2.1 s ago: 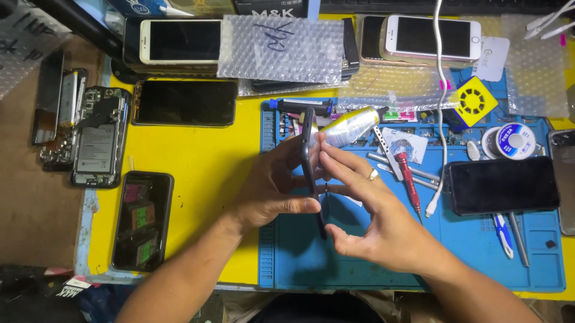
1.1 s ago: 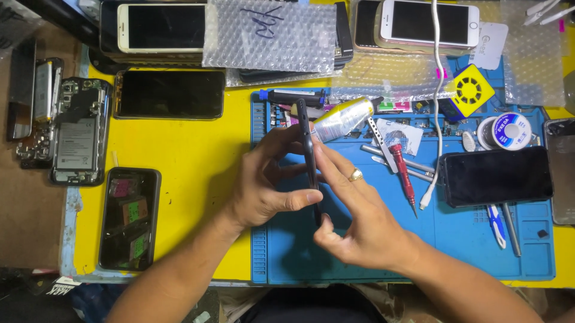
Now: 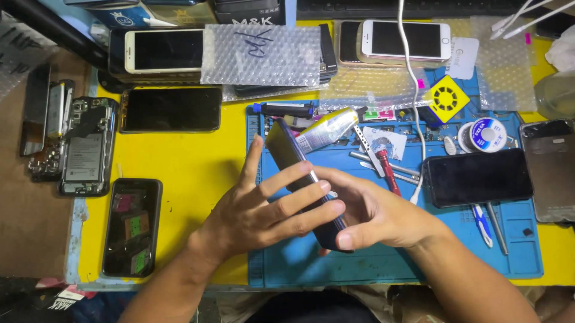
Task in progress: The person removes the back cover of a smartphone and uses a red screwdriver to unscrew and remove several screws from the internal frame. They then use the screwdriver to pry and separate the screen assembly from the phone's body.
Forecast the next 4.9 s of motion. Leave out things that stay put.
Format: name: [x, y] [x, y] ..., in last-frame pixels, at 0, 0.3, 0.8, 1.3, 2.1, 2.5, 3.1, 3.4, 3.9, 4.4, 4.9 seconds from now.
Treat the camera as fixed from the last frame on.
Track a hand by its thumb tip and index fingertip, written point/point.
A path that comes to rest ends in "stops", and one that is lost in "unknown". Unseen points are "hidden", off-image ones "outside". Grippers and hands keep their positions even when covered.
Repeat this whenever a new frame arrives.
dark smartphone body: [305, 184] [309, 162] [306, 176] [318, 182] [318, 183] [322, 183] [322, 183] [322, 181] [303, 177] [296, 172] [295, 172]
dark gray phone back cover: [310, 163] [312, 162] [308, 176] hidden hidden hidden hidden hidden [307, 177] [300, 172] [305, 176]
left hand: [317, 208]/[338, 205] [298, 197]/[283, 122] [309, 214]/[303, 141] [316, 221]/[313, 145] [322, 226]/[313, 146] [326, 225]/[313, 149] [326, 224]/[314, 151] [326, 224]/[312, 148] [310, 205]/[301, 139] [304, 198]/[293, 135] [301, 195]/[296, 137]
right hand: [339, 244]/[300, 168] [311, 236]/[311, 144] [319, 219]/[311, 151] [322, 209]/[324, 138] [326, 213]/[330, 144] [332, 216]/[334, 145] [336, 216]/[335, 145] [336, 212]/[335, 141] [317, 220]/[313, 150] [309, 213]/[305, 157] [317, 205]/[307, 161]

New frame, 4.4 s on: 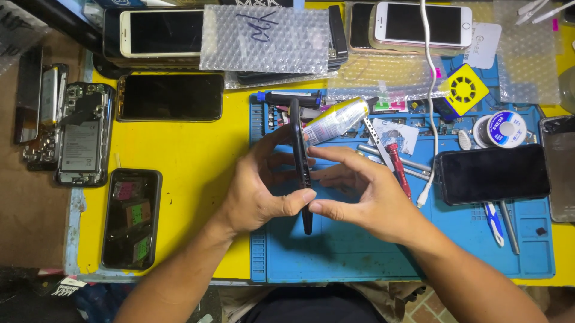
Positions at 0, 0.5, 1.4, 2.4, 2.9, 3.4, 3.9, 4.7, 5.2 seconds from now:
dark smartphone body: [301, 166] [300, 166] [292, 165] [231, 179] [232, 187] [199, 183] [122, 175] [254, 201] [269, 206]
dark gray phone back cover: [305, 166] [310, 170] [324, 148] [468, 82] [382, 102] [358, 104] [302, 132] [210, 177] [210, 177]
left hand: [309, 194]/[298, 126] [306, 191]/[301, 129] [298, 193]/[301, 132] [190, 207]/[272, 128] [188, 215]/[278, 135] [158, 217]/[241, 123] [62, 233]/[128, 99] [212, 236]/[295, 151] [239, 213]/[316, 165]
right hand: [313, 209]/[310, 150] [322, 201]/[312, 155] [330, 174]/[337, 145] [455, 131]/[490, 88] [391, 130]/[416, 89] [373, 132]/[390, 86] [256, 169]/[245, 142] outside [409, 261]/[402, 258]

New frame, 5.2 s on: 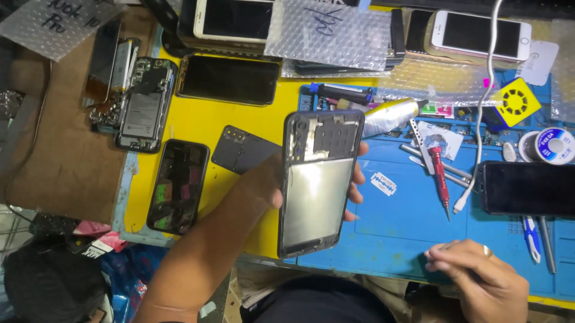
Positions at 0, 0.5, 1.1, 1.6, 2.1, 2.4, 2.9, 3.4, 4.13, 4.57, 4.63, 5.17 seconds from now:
dark smartphone body: [319, 182] [324, 187] [329, 197] [334, 202] [343, 190] [337, 165] [349, 173] [369, 168] [341, 202] [354, 210] [357, 214] [358, 226]
left hand: [293, 183]/[366, 150] [271, 196]/[368, 154] [281, 197]/[376, 174] [289, 199]/[371, 191] [304, 187]/[375, 173] [300, 164]/[370, 156] [315, 180]/[372, 149] [364, 212]/[363, 130] [345, 239]/[330, 172] [337, 269]/[339, 203] [316, 255]/[331, 203] [303, 250]/[308, 216]
right hand: [440, 259]/[433, 256] [410, 236]/[401, 235] [420, 224]/[408, 230] [401, 236]/[403, 224] [438, 217]/[416, 220] [426, 221]/[413, 215] [419, 217]/[401, 207] [364, 234]/[387, 184] [352, 251]/[366, 176] [368, 254]/[382, 182] [373, 257]/[387, 185] [383, 259]/[376, 202]

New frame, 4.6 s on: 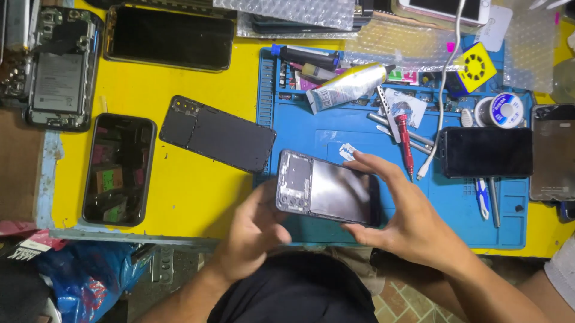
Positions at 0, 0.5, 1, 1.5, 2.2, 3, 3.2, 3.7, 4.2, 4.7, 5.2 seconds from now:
dark smartphone body: [328, 188] [329, 200] [334, 197] stops
dark gray phone back cover: [217, 134] [217, 134] [217, 134] [217, 134] [217, 134] [217, 134] [217, 134] [216, 130] [213, 117] stops
red screwdriver: [405, 144] [405, 144] [405, 144] [433, 138] [338, 201] [313, 197] [335, 199] [329, 200] [321, 205] [328, 210] [332, 209]
left hand: [288, 235]/[301, 178] [273, 230]/[277, 194] [300, 206]/[305, 189] [247, 207]/[233, 202] [301, 168]/[282, 166] [275, 117]/[259, 123] [257, 125]/[258, 110] [230, 159]/[241, 102] [289, 171]/[274, 187] [299, 182]/[291, 205] [297, 182]/[290, 206]
right hand: [345, 230]/[358, 156] [354, 230]/[346, 175] [396, 173]/[404, 163] [418, 147]/[441, 116] [343, 216]/[353, 193] [308, 245]/[314, 201] [346, 194]/[337, 180] [328, 207]/[327, 207] [319, 232]/[317, 218] [321, 243]/[324, 226] [330, 223]/[332, 216]

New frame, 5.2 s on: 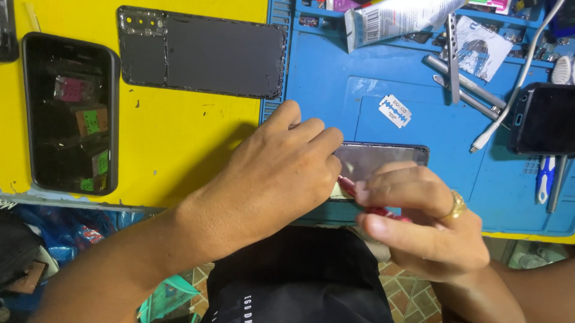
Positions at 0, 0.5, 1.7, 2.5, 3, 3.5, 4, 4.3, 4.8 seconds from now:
red screwdriver: [368, 202] [363, 193] [391, 233] [368, 244] [369, 250] [355, 226] [353, 221] [351, 230] [359, 231]
small metal bracket: hidden hidden hidden hidden hidden [291, 114] [240, 54] stops
left hand: [315, 153]/[304, 185] [322, 163]/[313, 190] [329, 155]/[318, 191] [338, 166]/[321, 185] [336, 155]/[322, 186] [283, 99]/[270, 103] [223, 42]/[213, 52] [276, 103]/[270, 104] [318, 176]/[301, 205]
right hand: [361, 217]/[368, 214] [402, 208]/[404, 207] [380, 225]/[407, 218] [353, 263]/[349, 257] [355, 264]/[341, 259] [348, 249]/[348, 245] [334, 260]/[342, 230] [341, 263]/[334, 248] [347, 247]/[355, 232]

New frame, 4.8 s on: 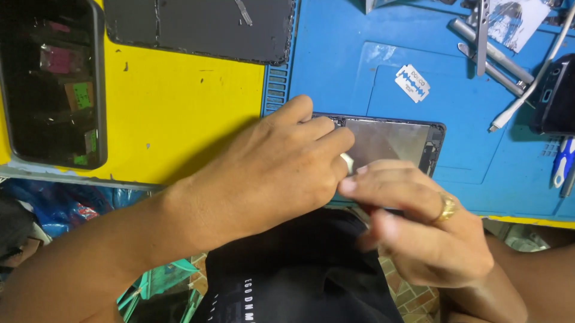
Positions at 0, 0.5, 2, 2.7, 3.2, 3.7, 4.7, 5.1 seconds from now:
red screwdriver: [374, 212] [382, 213] [398, 142] [376, 133] [360, 127] [380, 134] [386, 135] [427, 150]
left hand: [327, 154]/[308, 185] [332, 167]/[321, 198] [278, 82]/[274, 131] [215, 14]/[201, 30] [216, 7]/[206, 11] [238, 30]/[216, 8] [322, 105]/[300, 116] [328, 107]/[304, 131]
right hand: [359, 229]/[371, 213] [370, 243]/[393, 228] [417, 154]/[446, 124] [365, 172]/[374, 126] [362, 150]/[377, 127] [385, 141]/[370, 143] [413, 152]/[414, 130] [445, 159]/[498, 135]

